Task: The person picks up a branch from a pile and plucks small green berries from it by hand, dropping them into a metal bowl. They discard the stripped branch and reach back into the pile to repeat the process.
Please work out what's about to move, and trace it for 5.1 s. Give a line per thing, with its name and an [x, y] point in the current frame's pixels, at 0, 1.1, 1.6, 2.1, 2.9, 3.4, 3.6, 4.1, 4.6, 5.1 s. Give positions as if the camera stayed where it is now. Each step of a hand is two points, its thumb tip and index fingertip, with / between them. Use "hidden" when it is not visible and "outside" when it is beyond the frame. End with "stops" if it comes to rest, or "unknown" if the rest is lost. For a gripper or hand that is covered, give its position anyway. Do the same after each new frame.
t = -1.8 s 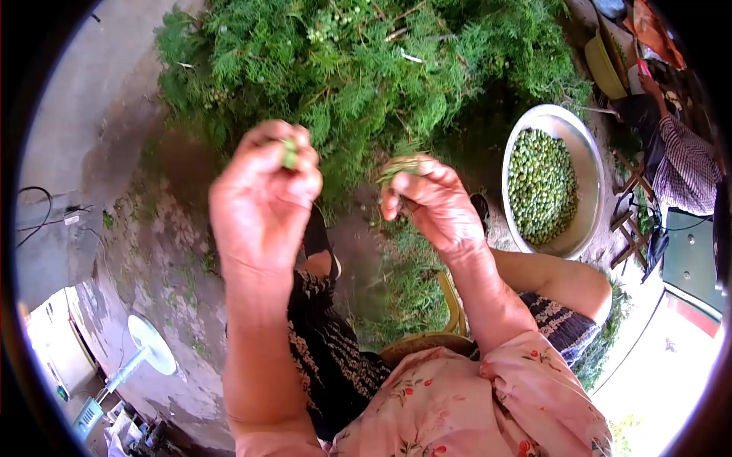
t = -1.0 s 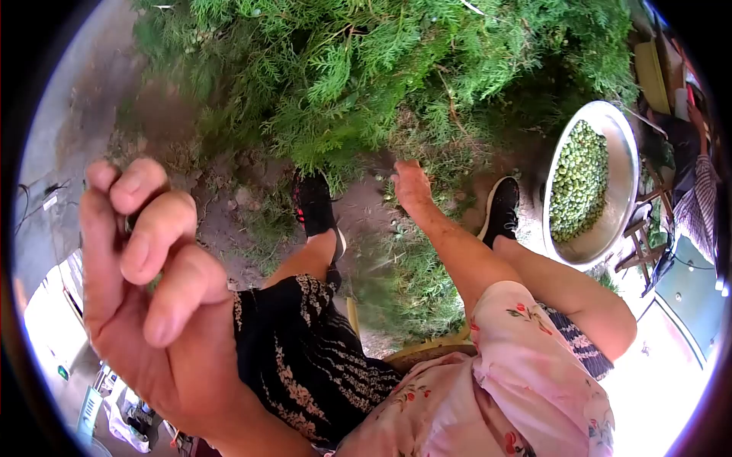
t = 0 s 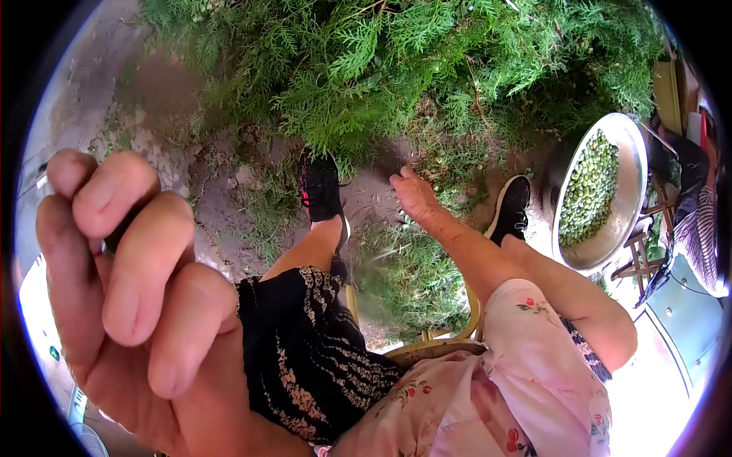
handful of green berries: hidden [279, 184] [257, 187] [224, 203] [386, 351] hidden hidden hidden hidden hidden
small cypress sprig with berries: hidden hidden hidden [455, 187] [467, 172] [564, 297] [551, 370] outside outside [508, 456]
left hand: [56, 218]/[73, 171] [179, 91]/[339, 47] [162, 92]/[324, 42] [129, 93]/[270, 15] [428, 46]/[479, 83] [544, 344]/[532, 307] [535, 401]/[526, 380] outside outside [491, 449]/[493, 453]
right hand: [397, 185]/[397, 179] [448, 208]/[452, 197] [455, 200]/[457, 190] [454, 189]/[459, 181] [459, 182]/[472, 168] [526, 324]/[601, 267] [512, 382]/[587, 346] outside/[507, 442] outside/[501, 455] outside/[522, 453]

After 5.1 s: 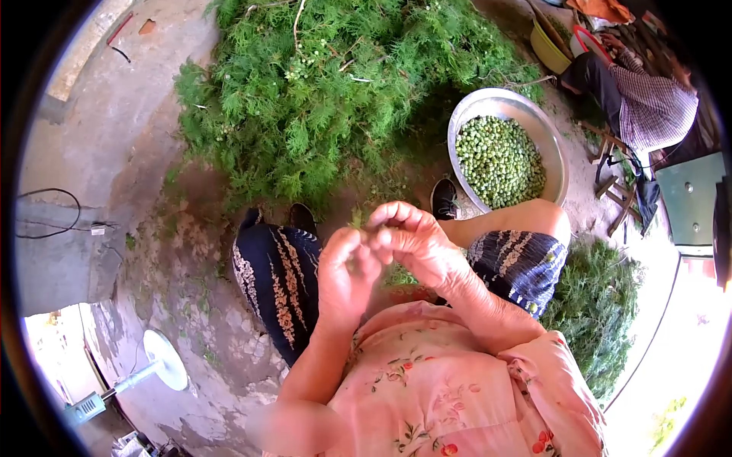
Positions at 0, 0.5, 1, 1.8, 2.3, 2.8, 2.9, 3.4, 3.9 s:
handful of green berries: hidden [380, 246] [451, 200] hidden hidden hidden hidden hidden hidden
small cypress sprig with berries: [359, 223] [362, 219] [378, 209] hidden hidden hidden hidden hidden hidden
left hand: [353, 232]/[361, 241] [364, 230]/[371, 229] [375, 225]/[388, 227] [398, 243]/[396, 242] [361, 268]/[373, 269] [402, 275]/[401, 266] [401, 279]/[402, 270] [409, 272]/[410, 261] [454, 302]/[450, 288]
right hand: [383, 235]/[374, 221] [393, 205]/[378, 221] [476, 171]/[448, 180] [513, 283]/[529, 234] [451, 325]/[449, 314] [452, 324]/[453, 310] [456, 318]/[456, 308] [465, 289]/[465, 280] [514, 301]/[513, 285]

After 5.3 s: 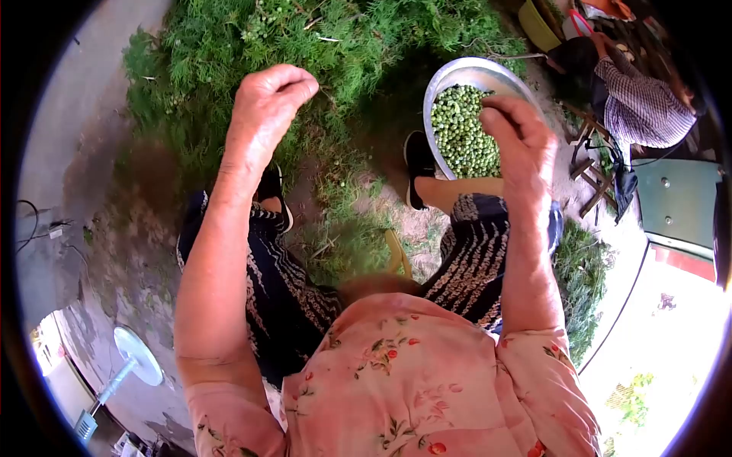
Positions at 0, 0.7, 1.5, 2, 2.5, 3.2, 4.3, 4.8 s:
left hand: [314, 88]/[315, 84] [229, 68]/[235, 66] [245, 60]/[247, 61] [236, 62]/[240, 65] [226, 70]/[233, 69] [232, 67]/[240, 65] [237, 67]/[245, 64] [241, 69]/[249, 67]
right hand: [488, 116]/[488, 102] [376, 163]/[376, 162] [363, 149]/[362, 148] [335, 162]/[342, 146] [340, 169]/[340, 169] [324, 163]/[323, 160] [377, 218]/[376, 217] [364, 226]/[366, 228]

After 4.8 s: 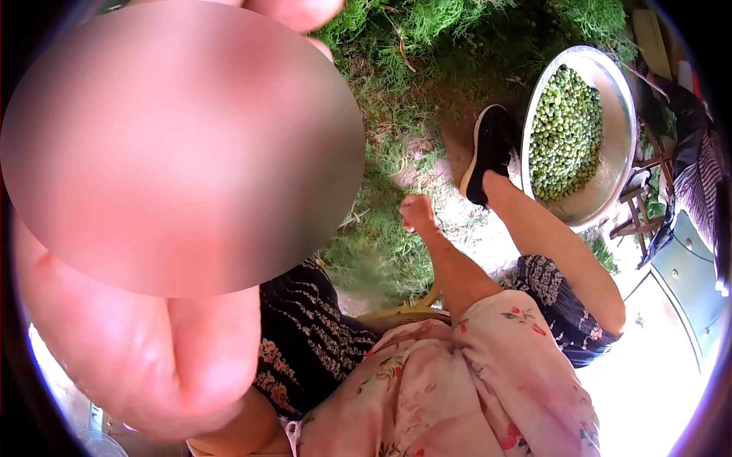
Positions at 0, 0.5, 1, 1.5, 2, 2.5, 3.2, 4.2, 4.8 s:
left hand: [144, 37]/outside [130, 50]/outside outside outside outside outside [97, 32]/outside unknown
right hand: [401, 203]/[403, 204] [412, 215]/[414, 213] [400, 220]/[403, 218] [404, 189]/[410, 179] [439, 148]/[445, 143] [472, 99]/[488, 80] [369, 180]/[369, 179] [365, 102]/[353, 87] [487, 85]/[478, 74]

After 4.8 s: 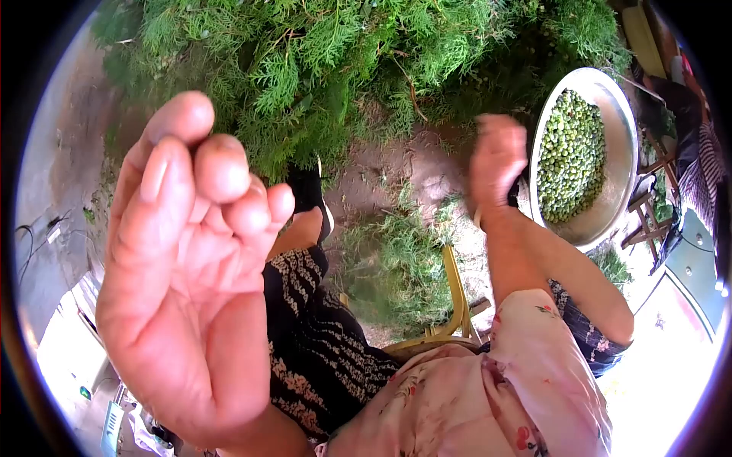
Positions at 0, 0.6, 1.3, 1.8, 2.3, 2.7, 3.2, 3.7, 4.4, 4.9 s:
left hand: [146, 155]/[180, 108] [153, 163]/[190, 108] [160, 160]/[189, 117] [261, 96]/[275, 77] [294, 83]/[296, 72] [318, 91]/[314, 77] [306, 101]/[321, 76] [279, 127]/[295, 97] [273, 137]/[296, 99] [245, 132]/[275, 99]
right hand: [494, 129]/[485, 119] [361, 197]/[355, 193] [515, 139]/[521, 132] [410, 137]/[422, 106] [464, 90]/[475, 70] [441, 157]/[448, 138] [402, 140]/[405, 118] [425, 118]/[420, 108] [426, 186]/[426, 185] [402, 162]/[409, 151]

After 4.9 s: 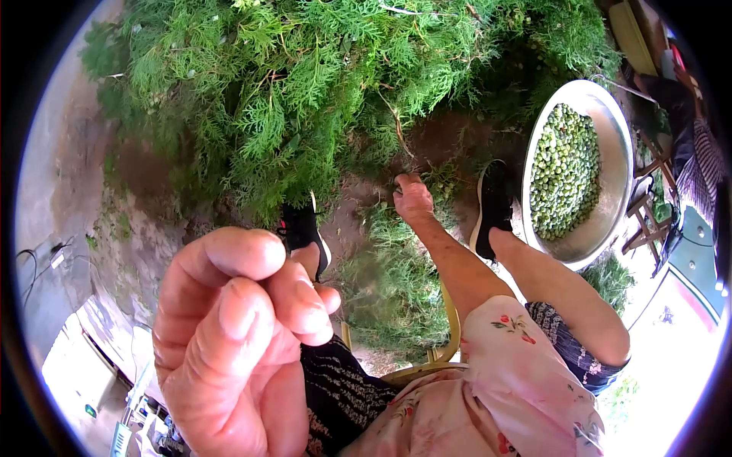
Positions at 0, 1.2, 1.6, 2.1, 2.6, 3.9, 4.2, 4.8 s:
left hand: [215, 283]/[235, 230] [254, 272]/[283, 210] [227, 256]/[263, 196] [191, 269]/[223, 204] [207, 236]/[236, 167] [222, 242]/[264, 161] [408, 171]/[420, 99] [443, 137]/[440, 96]
right hand: [395, 193]/[400, 181] [532, 171]/[556, 159] [385, 229]/[382, 224] [382, 197]/[381, 185] [407, 205]/[402, 192] [536, 182]/[525, 188] [583, 190]/[564, 209] [400, 253]/[411, 225]

